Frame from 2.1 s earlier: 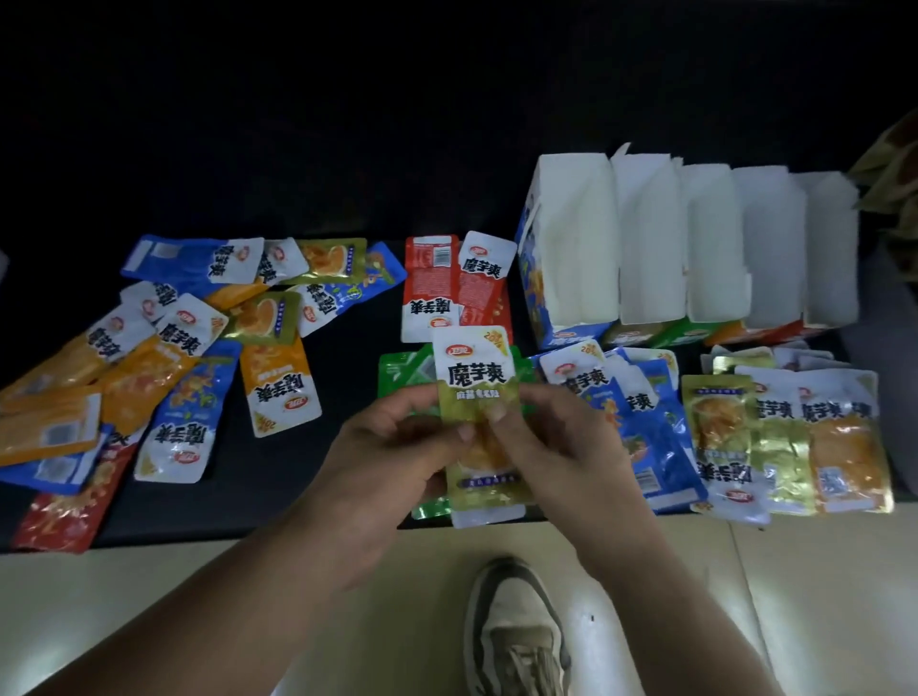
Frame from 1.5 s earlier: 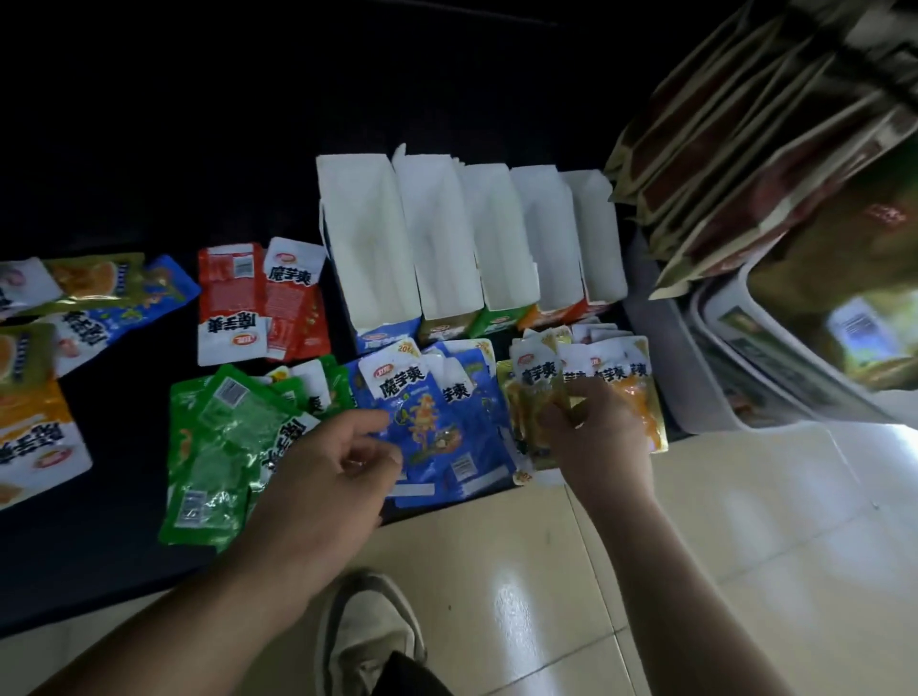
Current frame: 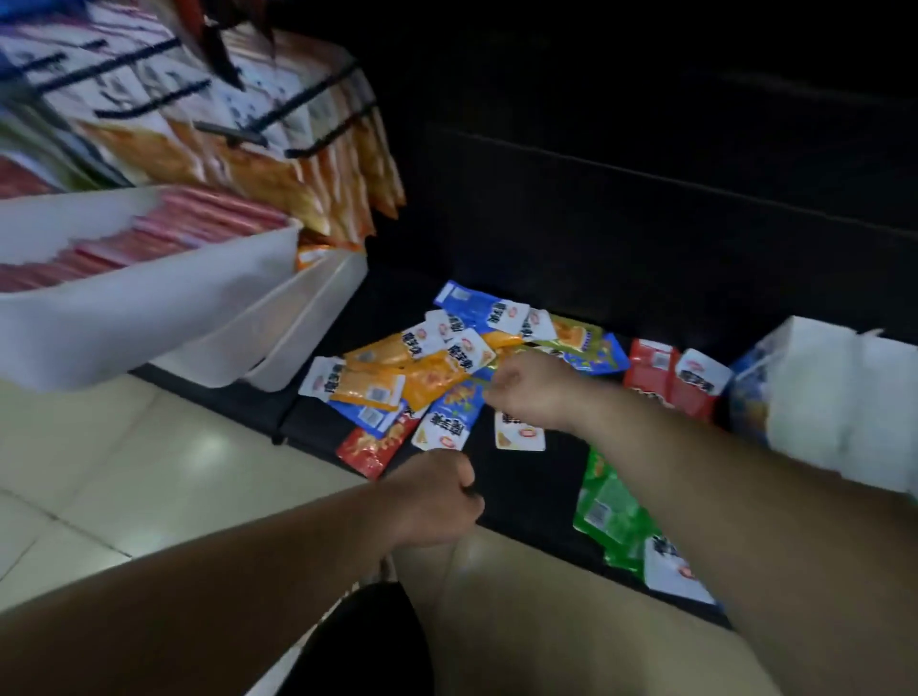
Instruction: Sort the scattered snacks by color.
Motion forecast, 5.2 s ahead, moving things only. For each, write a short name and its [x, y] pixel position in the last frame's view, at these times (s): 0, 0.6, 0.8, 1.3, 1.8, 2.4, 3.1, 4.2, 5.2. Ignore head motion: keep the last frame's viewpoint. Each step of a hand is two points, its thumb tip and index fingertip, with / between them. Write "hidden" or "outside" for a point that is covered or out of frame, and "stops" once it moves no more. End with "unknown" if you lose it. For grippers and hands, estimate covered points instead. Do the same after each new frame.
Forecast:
bunch of orange snack packets: [406, 369] [420, 369] [454, 380] [452, 406] [473, 400] [434, 401] [542, 389] [648, 408] outside
blue snack packet: [367, 416] [367, 416] [367, 416] [367, 416] [367, 416] [367, 416] [424, 418] [546, 421] [844, 552]
blue snack packet: [452, 412] [452, 412] [492, 423] [493, 427] [508, 399] [504, 428] [504, 428] [543, 465] [855, 644]
left hand: [481, 498]/[472, 487] [438, 410]/[403, 354] [472, 440]/[455, 387] [433, 414]/[421, 398] [455, 389]/[446, 369] [431, 391]/[418, 386] [440, 445]/[400, 407] [549, 416]/[534, 395] [856, 551]/[860, 531]
right hand: [482, 387]/[499, 398] [469, 438]/[497, 360] [491, 441]/[491, 369] [469, 430]/[488, 362] [494, 407]/[511, 360] [510, 368]/[515, 359] [544, 379]/[547, 363] [646, 395]/[654, 385] outside

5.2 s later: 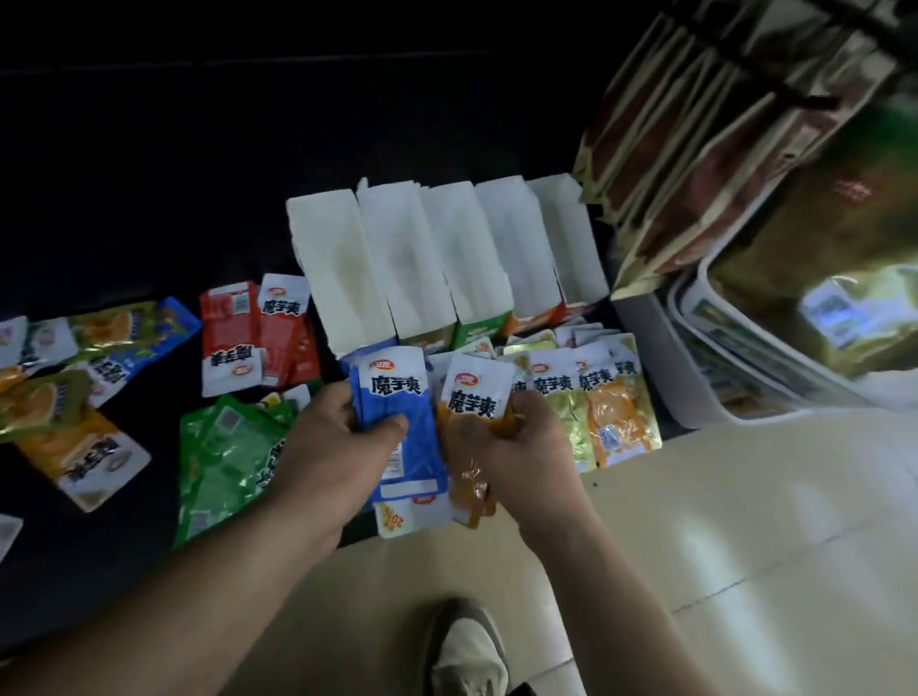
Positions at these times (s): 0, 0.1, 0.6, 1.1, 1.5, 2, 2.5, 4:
gold snack packet: hidden hidden hidden hidden hidden [524, 409] [524, 409] [648, 388]
bunch of orange snack packets: [473, 431] [494, 433] [521, 433] [506, 442] [494, 455] [615, 489] [621, 397] [540, 449]
blue snack packet: [397, 420] [416, 419] [429, 412] [425, 408] [411, 408] [428, 406] [418, 406] [418, 406]
blue snack packet: [410, 509] [424, 504] [430, 497] hidden hidden hidden hidden hidden
left hand: [400, 416]/[397, 394] [417, 413]/[411, 396] [426, 409]/[387, 375] [464, 493]/[413, 401] [436, 512]/[410, 409] [507, 480]/[509, 405] [533, 469]/[538, 408] [526, 410]/[501, 376]
right hand: [467, 424]/[474, 412] [495, 423]/[507, 412] [523, 417]/[538, 415] [501, 420]/[521, 410] [481, 433]/[507, 424] [608, 458]/[631, 450] [618, 390]/[634, 388] [664, 441]/[670, 458]

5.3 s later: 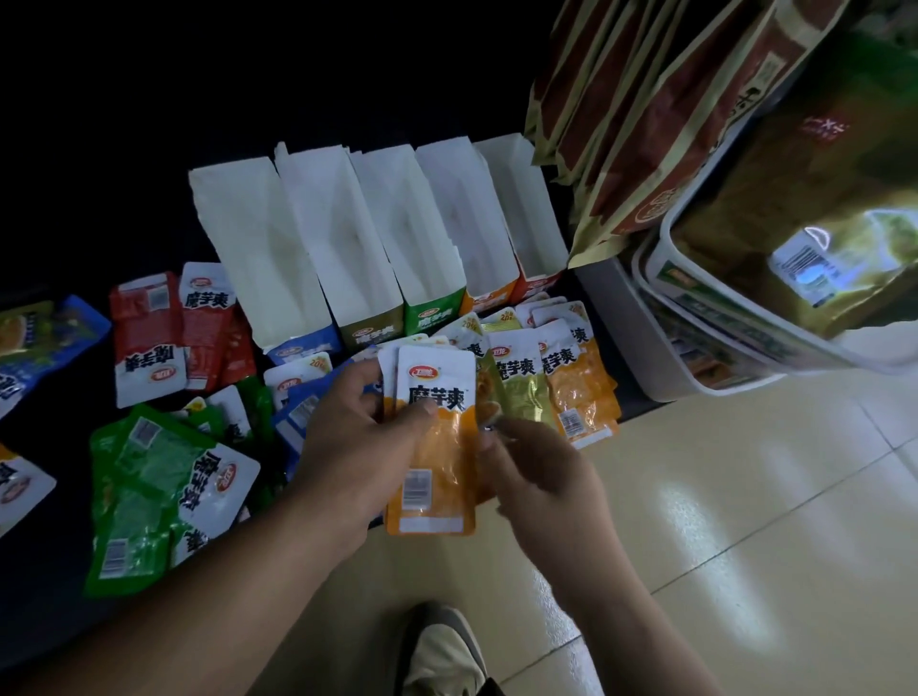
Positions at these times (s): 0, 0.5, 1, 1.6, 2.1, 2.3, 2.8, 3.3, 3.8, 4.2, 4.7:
gold snack packet: [470, 359] [472, 382] stops
bunch of orange snack packets: [432, 438] [593, 379] [575, 379] [585, 370] stops
blue snack packet: [57, 344] [57, 344] [57, 344] [57, 344] [57, 344] [57, 344] [57, 344] [57, 344] [57, 344] [39, 363] [53, 394]
left hand: [432, 392]/[406, 358] [492, 413]/[482, 385] [462, 417]/[459, 387] [238, 495]/[250, 468] outside outside outside outside outside outside outside
right hand: [484, 441]/[486, 431] [599, 387]/[617, 359] [576, 390]/[592, 374] [312, 484]/[302, 488] outside outside outside outside outside outside/[6, 349] outside/[53, 356]

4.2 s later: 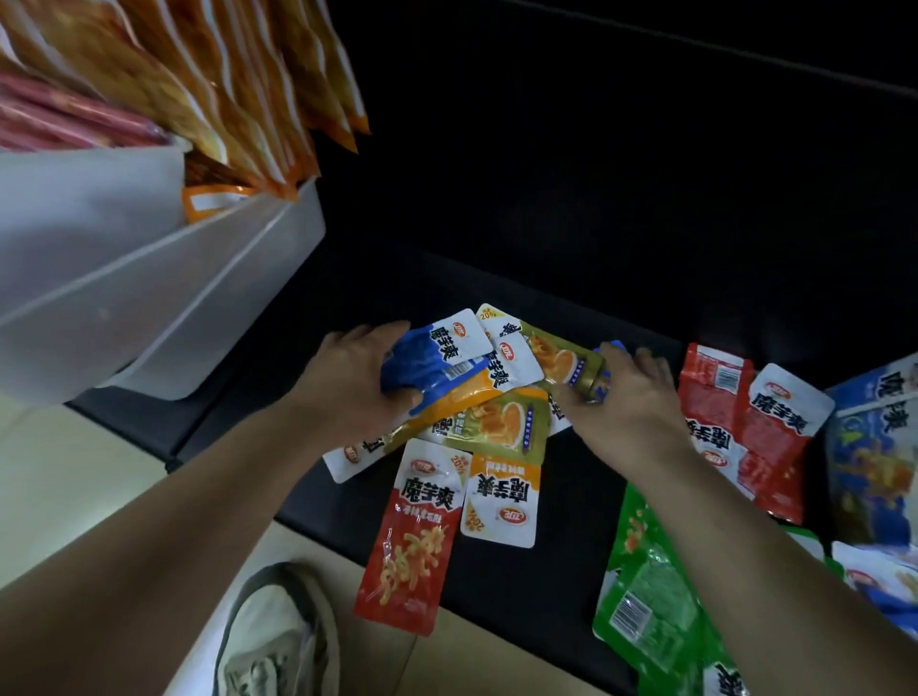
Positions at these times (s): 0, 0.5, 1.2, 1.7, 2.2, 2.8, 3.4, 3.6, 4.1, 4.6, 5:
red snack packet: [413, 535] [413, 535] [413, 535] [413, 535] [413, 535] [413, 535] [413, 535] [413, 535] [431, 526] [407, 435] [668, 453]
orange snack packet: [502, 498] [502, 498] [502, 498] [502, 498] [502, 498] [502, 498] [502, 498] [502, 498] [502, 498] [485, 520] [563, 483]
pair of blue snack packets: [435, 356] [428, 353] [429, 275] [570, 410] [790, 596] outside outside stops
blue snack packet: [605, 370] [593, 398] [651, 385] [631, 417] outside outside outside outside hidden hidden hidden
left hand: [417, 392]/[402, 319] [445, 413]/[394, 356] [415, 324]/[401, 318] [559, 447]/[539, 436] [784, 648]/[821, 578] outside/[893, 627] [618, 564]/[626, 507] [534, 538]/[506, 442] [465, 538]/[412, 457] [428, 432]/[401, 416] [553, 473]/[549, 423]
right hand: [560, 388]/[600, 348] [581, 398]/[621, 373] [683, 319]/[683, 338] [650, 358]/[609, 373] [839, 642]/[900, 568] outside [710, 579]/[695, 553] [588, 551]/[574, 508] [522, 516]/[534, 455] [508, 503]/[522, 449] [673, 447]/[677, 447]

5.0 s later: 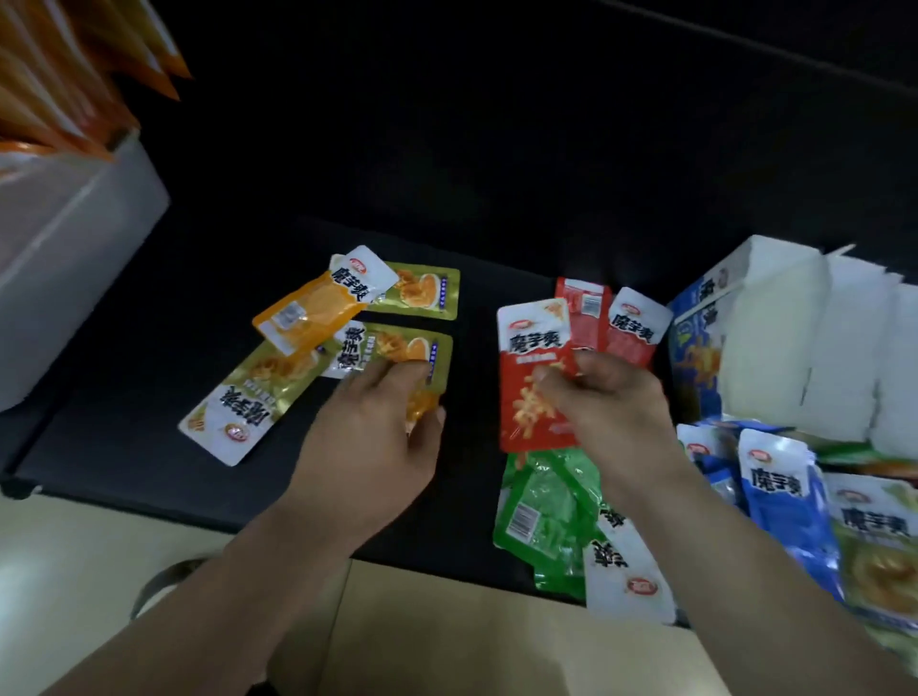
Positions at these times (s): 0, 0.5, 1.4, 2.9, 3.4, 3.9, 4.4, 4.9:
red snack packet: [538, 375] [561, 339] stops
orange snack packet: [420, 406] [405, 392] [334, 426] [259, 365] [247, 347] [251, 393] [273, 377] [287, 381]
orange snack packet: [326, 300] [326, 300] [326, 300] [326, 300] [393, 345] [320, 445] stops
gold snack packet: [394, 354] [404, 396] [405, 421] [439, 420] [454, 425] [436, 392] [424, 393] [433, 383]
gold snack packet: [412, 288] [412, 288] [412, 288] [412, 288] [412, 288] [412, 288] [385, 327] [421, 297]
gold snack packet: [251, 397] [251, 397] [251, 397] [251, 397] [251, 397] [364, 508] [340, 487] [293, 464]
left hand: [438, 410]/[431, 366] [392, 442]/[370, 362] [312, 450]/[288, 390] [359, 459]/[387, 414] [369, 383]/[393, 292] [360, 482]/[311, 433] [353, 522]/[294, 400] [246, 447]/[198, 371]
right hand: [539, 367]/[542, 366] [478, 394]/[494, 327] [404, 435]/[423, 392] [446, 412]/[449, 404] [459, 417]/[465, 407] [442, 385]/[446, 372] [432, 381]/[443, 368] [444, 373]/[449, 365]

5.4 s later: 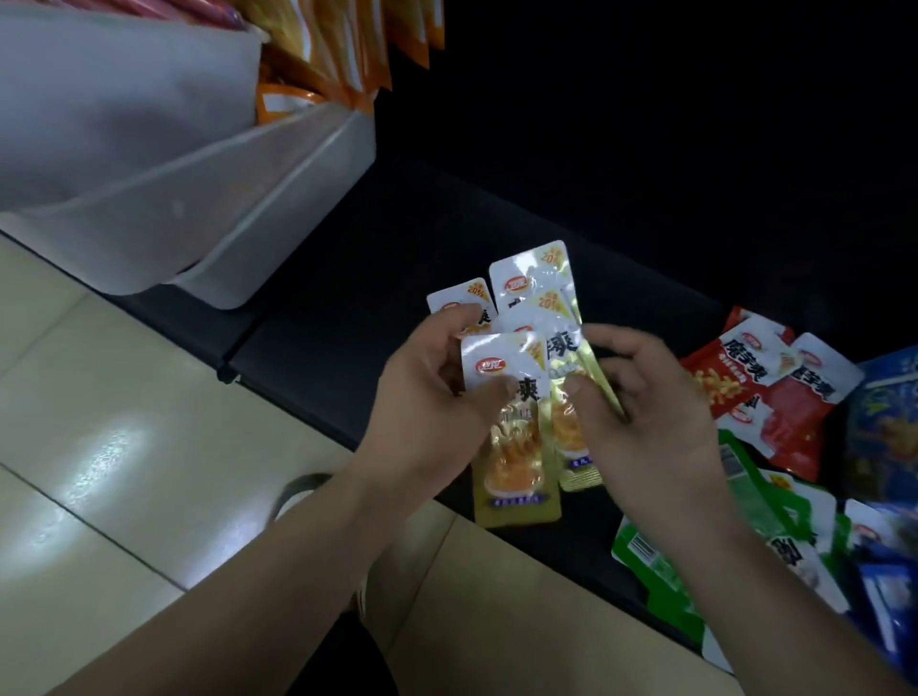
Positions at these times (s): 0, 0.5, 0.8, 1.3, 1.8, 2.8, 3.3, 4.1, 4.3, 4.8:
orange snack packet: [462, 304] [477, 334] [494, 370] [498, 378] [513, 381] outside outside outside outside outside
orange snack packet: [528, 413] [528, 413] [539, 431] [510, 416] [507, 394] hidden hidden outside outside outside
gold snack packet: [567, 395] [635, 424] [625, 426] [603, 424] [597, 432] outside outside outside outside outside
gold snack packet: [534, 280] [602, 316] [629, 318] [599, 327] [598, 336] hidden outside outside outside outside
gold snack packet: [509, 428] [607, 433] [628, 427] [599, 431] [598, 438] hidden hidden outside outside outside
left hand: [509, 384]/[486, 318] [530, 370]/[505, 337] [531, 462]/[509, 376] [497, 410]/[459, 364] [504, 418]/[472, 350] outside outside outside outside outside
right hand: [573, 384]/[585, 333] [609, 414]/[618, 373] [634, 417]/[627, 384] [609, 422]/[636, 350] [602, 438]/[604, 403] outside outside outside outside outside

